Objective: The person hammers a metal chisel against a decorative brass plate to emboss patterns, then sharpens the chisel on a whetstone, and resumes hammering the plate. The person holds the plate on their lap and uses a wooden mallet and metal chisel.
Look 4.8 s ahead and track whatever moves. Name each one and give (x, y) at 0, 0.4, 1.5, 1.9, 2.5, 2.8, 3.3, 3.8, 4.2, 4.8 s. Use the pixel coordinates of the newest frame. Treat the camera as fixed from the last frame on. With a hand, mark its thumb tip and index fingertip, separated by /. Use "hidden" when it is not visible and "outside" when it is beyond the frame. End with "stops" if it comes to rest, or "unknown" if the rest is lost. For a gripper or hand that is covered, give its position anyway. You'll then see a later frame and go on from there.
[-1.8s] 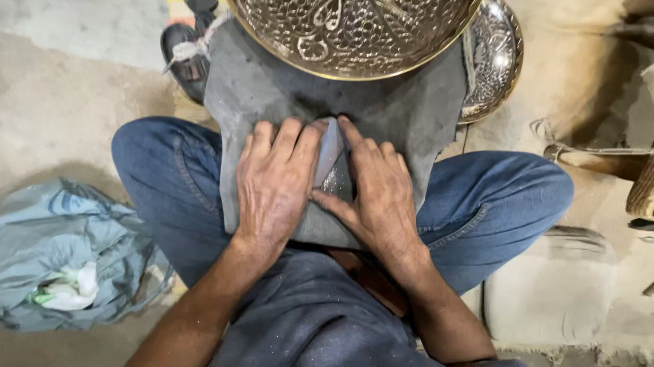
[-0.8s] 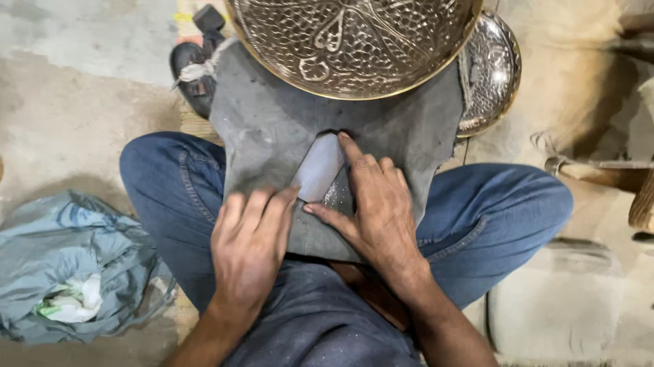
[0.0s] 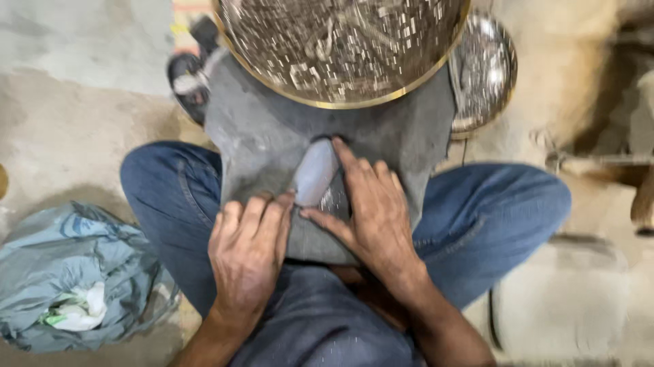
small metal chisel: hidden hidden (309, 187) (314, 186) (315, 182) (315, 181) (315, 181) (287, 176) hidden hidden
left hand: (296, 192)/(296, 171) (319, 168)/(322, 147) (307, 186)/(312, 175) (309, 189)/(306, 177) (304, 182)/(307, 176) (305, 180)/(309, 174) (305, 178)/(308, 173) (287, 184)/(291, 169) (295, 188)/(295, 169) (294, 183)/(293, 159)
right hand: (303, 211)/(342, 133) (323, 211)/(360, 137) (337, 186)/(335, 175) (335, 186)/(332, 176) (332, 188)/(330, 176) (331, 187)/(330, 175) (330, 188)/(330, 176) (338, 186)/(346, 160) (309, 211)/(347, 142) (302, 212)/(337, 142)

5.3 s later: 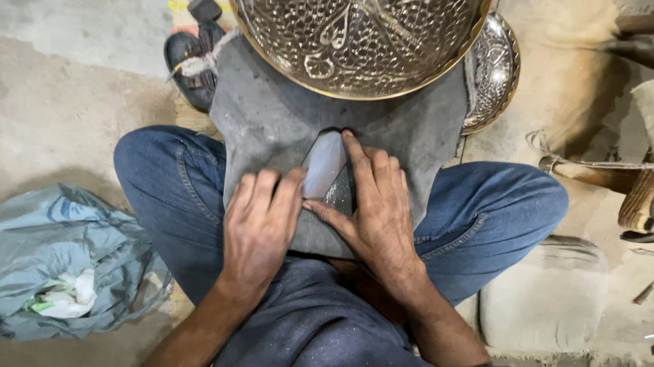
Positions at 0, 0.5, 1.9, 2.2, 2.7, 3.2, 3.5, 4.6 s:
left hand: (304, 176)/(306, 151) (302, 182)/(308, 153) (306, 171)/(307, 153) (304, 174)/(303, 157) (314, 179)/(313, 162) (319, 192)/(319, 176) (323, 194)/(324, 173) (319, 186)/(319, 166)
right hand: (309, 204)/(350, 134) (311, 204)/(349, 132) (310, 204)/(350, 133) (308, 205)/(351, 133) (313, 204)/(350, 135) (324, 205)/(354, 133) stops

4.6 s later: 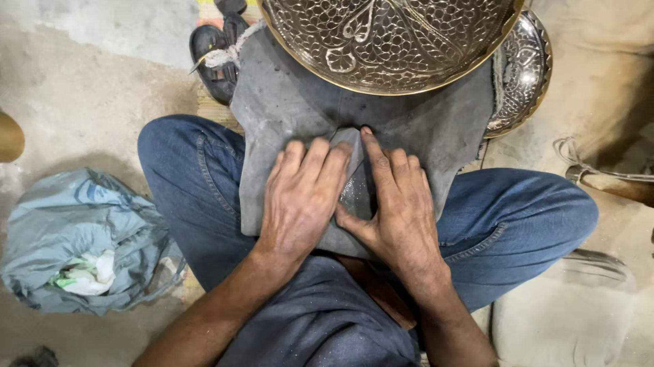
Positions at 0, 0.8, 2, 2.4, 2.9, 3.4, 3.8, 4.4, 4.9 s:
small metal chisel: hidden hidden hidden hidden hidden hidden (332, 174) (346, 173) (350, 170)
left hand: (335, 182)/(336, 162) (333, 170)/(329, 153) (334, 163)/(329, 148) (338, 151)/(334, 138) (333, 159)/(330, 144) (345, 147)/(343, 133) (339, 175)/(344, 164) (336, 170)/(344, 162) (341, 175)/(341, 162)
right hand: (338, 207)/(371, 129) (337, 206)/(372, 128) (336, 206)/(370, 128) (336, 206)/(370, 130) (336, 204)/(369, 127) (336, 207)/(376, 123) (357, 184)/(358, 159) (368, 175)/(363, 163) (367, 174)/(360, 162)

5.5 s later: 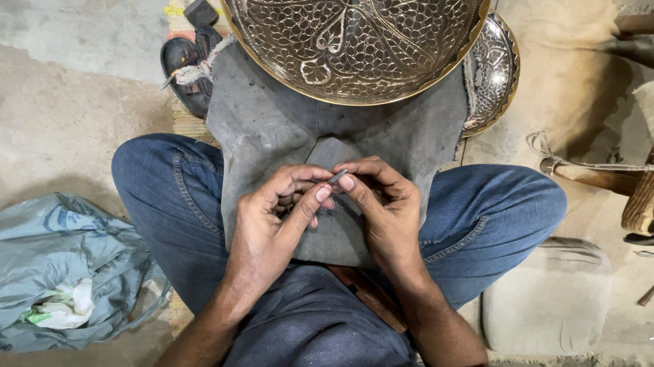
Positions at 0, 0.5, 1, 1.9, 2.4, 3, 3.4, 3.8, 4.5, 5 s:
left hand: (322, 193)/(327, 175) (309, 183)/(311, 162) (312, 197)/(315, 163) (311, 196)/(315, 162) (306, 195)/(312, 161) (308, 191)/(313, 158) (311, 189)/(313, 164) (313, 192)/(315, 165) (312, 193)/(316, 168) (315, 186)/(317, 162)
right hand: (346, 180)/(341, 170) (353, 190)/(364, 165) (325, 205)/(350, 144) (317, 218)/(346, 145) (316, 215)/(348, 143) (317, 216)/(348, 141) (319, 217)/(348, 144) (320, 218)/(347, 145) (318, 220)/(349, 145) (323, 224)/(348, 148)

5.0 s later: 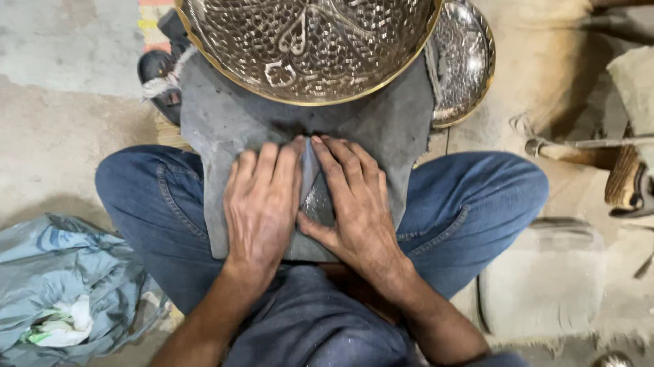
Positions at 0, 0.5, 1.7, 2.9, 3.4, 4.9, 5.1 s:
left hand: (291, 182)/(290, 157) (287, 181)/(286, 161) (286, 191)/(285, 159) (284, 196)/(283, 161) (288, 177)/(283, 165) (290, 187)/(287, 160) (289, 185)/(283, 167)

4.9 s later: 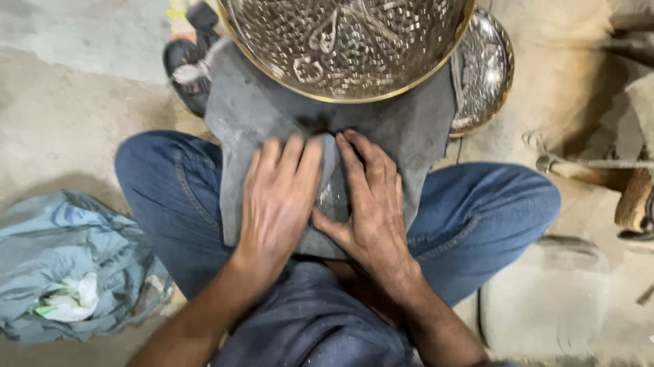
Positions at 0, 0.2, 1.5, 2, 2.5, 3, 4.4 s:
left hand: (310, 182)/(311, 156) (310, 180)/(307, 162) (313, 174)/(310, 162) (307, 188)/(303, 171) (311, 180)/(308, 164) stops

